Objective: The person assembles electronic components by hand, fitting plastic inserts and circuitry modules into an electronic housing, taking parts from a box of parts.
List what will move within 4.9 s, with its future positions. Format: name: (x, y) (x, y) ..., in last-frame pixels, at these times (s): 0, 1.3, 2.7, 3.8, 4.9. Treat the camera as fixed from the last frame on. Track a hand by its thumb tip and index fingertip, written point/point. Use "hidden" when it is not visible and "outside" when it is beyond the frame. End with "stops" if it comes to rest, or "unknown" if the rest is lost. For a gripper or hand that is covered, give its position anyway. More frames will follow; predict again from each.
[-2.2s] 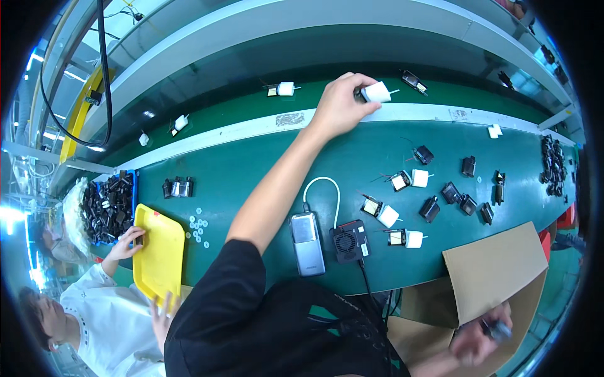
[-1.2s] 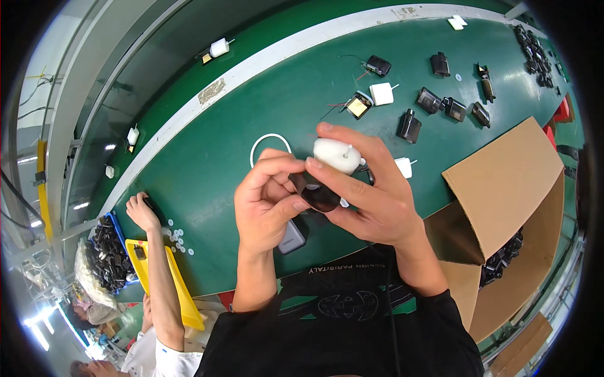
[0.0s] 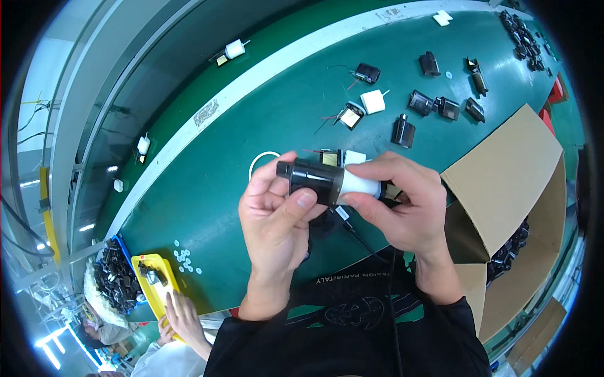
white insert with circuit module: (361, 185) hidden (381, 206) (451, 206) hidden
dark translucent housing: (312, 180) (365, 220) (339, 198) (378, 196) outside
white insert with circuit module: (233, 50) (233, 50) (233, 50) (233, 50) outside
left hand: (306, 195)/(289, 152) (356, 245)/(339, 210) (340, 220)/(331, 174) (383, 197)/(388, 197) (354, 11)/outside
right hand: (351, 199)/(356, 171) (357, 221)/(357, 181) (377, 199)/(382, 201) (439, 231)/(467, 179) (484, 259)/(492, 249)

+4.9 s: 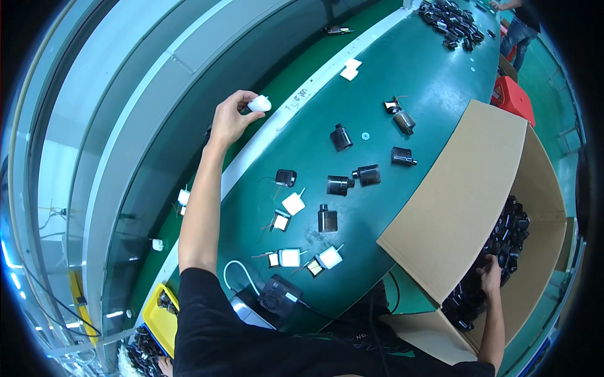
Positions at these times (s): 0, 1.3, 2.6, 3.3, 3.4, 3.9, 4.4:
white insert with circuit module: (258, 105) (246, 292) (236, 309) (235, 301) (237, 298) (231, 303) (228, 315)
dark translucent housing: hidden (290, 289) (230, 277) (227, 265) (231, 267) (235, 280) (241, 292)
left hand: (266, 115)/(258, 100) (266, 287)/(250, 255) (211, 276)/(220, 261) (216, 273)/(220, 251) (220, 276)/(225, 256) (233, 288)/(229, 272) (246, 307)/(225, 282)
right hand: (482, 273)/(488, 259) (274, 277)/(267, 254) (265, 284)/(260, 271) (260, 293)/(260, 273) (262, 289)/(261, 272) (260, 290)/(255, 278) (256, 310)/(248, 280)

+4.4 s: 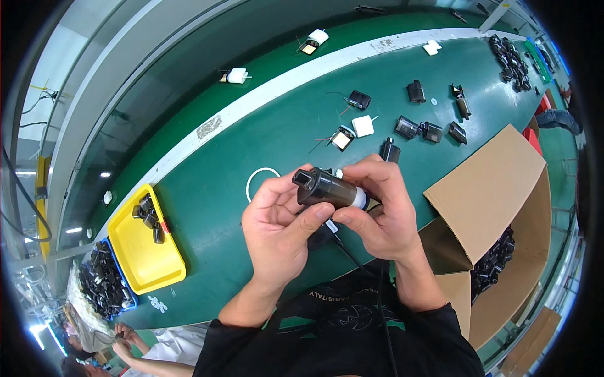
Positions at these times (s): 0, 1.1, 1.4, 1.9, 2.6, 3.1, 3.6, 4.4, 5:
white insert with circuit module: (359, 197) hidden hidden hidden (365, 212) (376, 218) (370, 210) (264, 61) hidden
dark translucent housing: (324, 188) (376, 243) (379, 243) (377, 251) (328, 204) (339, 214) (333, 207) (246, 60) hidden
white insert with circuit module: (316, 39) (316, 39) (316, 39) (316, 39) (316, 39) (316, 39) (316, 39) (316, 39) (441, 21)
left hand: (322, 212)/(302, 171) (356, 250)/(364, 224) (329, 246)/(367, 225) (337, 246)/(363, 233) (333, 220)/(326, 180) (341, 233)/(333, 189) (345, 226)/(335, 186) (259, 55)/(255, 54) (389, 17)/(374, 8)
right hand: (331, 221)/(347, 170) (375, 240)/(375, 205) (374, 242)/(374, 207) (376, 250)/(377, 213) (358, 210)/(361, 200) (370, 215)/(371, 204) (361, 207)/(363, 201) (516, 243)/(516, 237) (446, 272)/(457, 267)

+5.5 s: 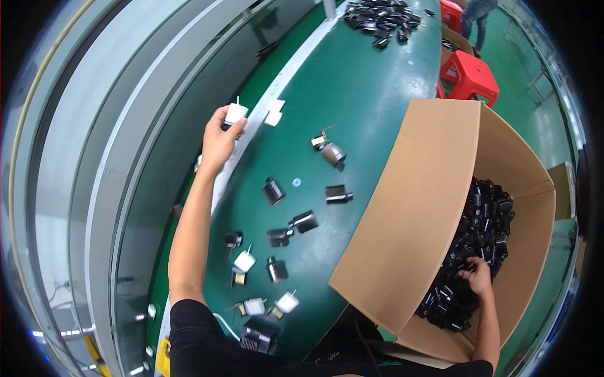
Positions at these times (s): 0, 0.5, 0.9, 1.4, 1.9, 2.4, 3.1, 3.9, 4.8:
white insert with circuit module: (235, 114) (293, 250) (296, 273) (293, 257) (307, 195) (378, 185) (310, 282) (311, 270) (316, 271)
dark translucent housing: (470, 268) (351, 353) (253, 353) (240, 339) (234, 320) (211, 337) (187, 340) (211, 340) (212, 348)
left hand: (244, 120)/(240, 111) (255, 321)/(250, 300) (225, 349)/(221, 332) (217, 344)/(208, 322) (223, 339)/(195, 329) (209, 350)/(199, 317) (196, 353)/(181, 329) (206, 347)/(200, 325) (215, 358)/(196, 341)
right hand: (463, 275)/(470, 260) (329, 352)/(330, 311) (241, 354)/(225, 343) (225, 342)/(216, 323) (231, 303)/(218, 289) (246, 351)/(212, 322) (229, 353)/(213, 338) (226, 345)/(217, 335) (229, 355)/(213, 334)

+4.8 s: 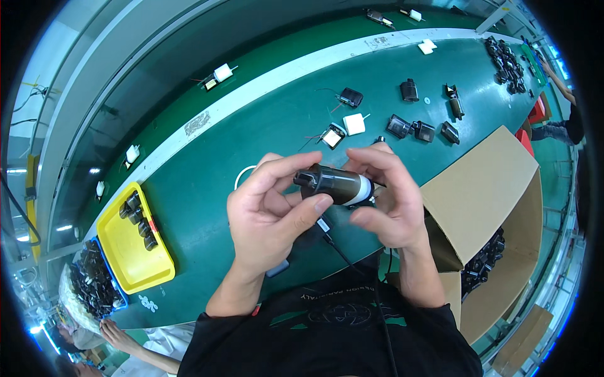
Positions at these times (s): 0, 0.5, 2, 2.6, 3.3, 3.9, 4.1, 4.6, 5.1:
white insert with circuit module: (362, 190) (368, 205) (361, 222) (352, 219) (419, 214) (245, 16) (234, 27) (254, 14) (279, 0)
dark translucent housing: (329, 184) (369, 233) (320, 219) (319, 221) (415, 210) (228, 13) (219, 23) outside outside
white insert with circuit module: (414, 15) (414, 15) (414, 15) (414, 15) (414, 15) (414, 15) (414, 15) outside (407, 93)
white insert with circuit module: (221, 74) (221, 74) (221, 74) (221, 74) (221, 74) (221, 74) (221, 74) (221, 74) (309, 21)
left hand: (330, 202)/(318, 156) (361, 256)/(366, 230) (324, 237)/(305, 185) (314, 229)/(310, 191) (375, 201)/(377, 159) (218, 15)/(214, 18) (212, 26)/(208, 27) (301, 23)/(297, 3) (307, 45)/(294, 16)
right hand: (342, 210)/(350, 160) (370, 224)/(367, 193) (358, 231)/(362, 196) (345, 207)/(346, 211) (413, 200)/(402, 205) (480, 29)/(481, 19) (464, 6)/outside outside (420, 101)/(402, 81)

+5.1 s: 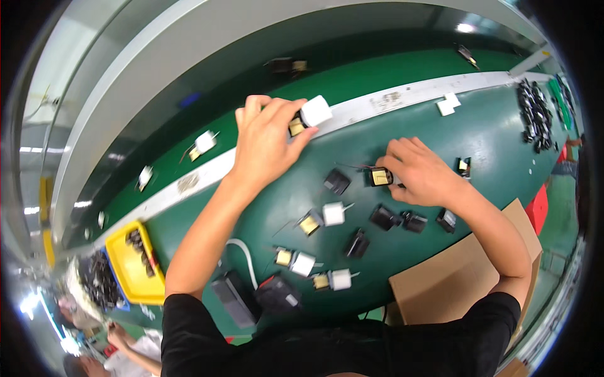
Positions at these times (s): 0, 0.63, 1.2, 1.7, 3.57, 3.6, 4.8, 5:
white insert with circuit module: (389, 176) (378, 185) stops
white insert with circuit module: (312, 113) (311, 257) (315, 250) stops
white insert with circuit module: (204, 142) (204, 142) (205, 189) (253, 375) (268, 292) (261, 294) (274, 300) (281, 303)
dark translucent housing: hidden hidden hidden hidden (485, 305) (485, 305) (235, 238) (239, 232)
left hand: (310, 131)/(303, 103) (275, 278)/(264, 257) (219, 313)/(209, 297) (260, 361)/(251, 346) (269, 305)/(266, 287) (263, 305)/(259, 287) (229, 246)/(219, 224) (240, 239)/(241, 220)
right hand: (403, 180)/(390, 163) (259, 153)/(246, 137) (220, 199)/(207, 176) outside/(265, 355) (474, 307)/(478, 303) (484, 310)/(488, 306) (283, 300)/(279, 275) (283, 306)/(283, 282)

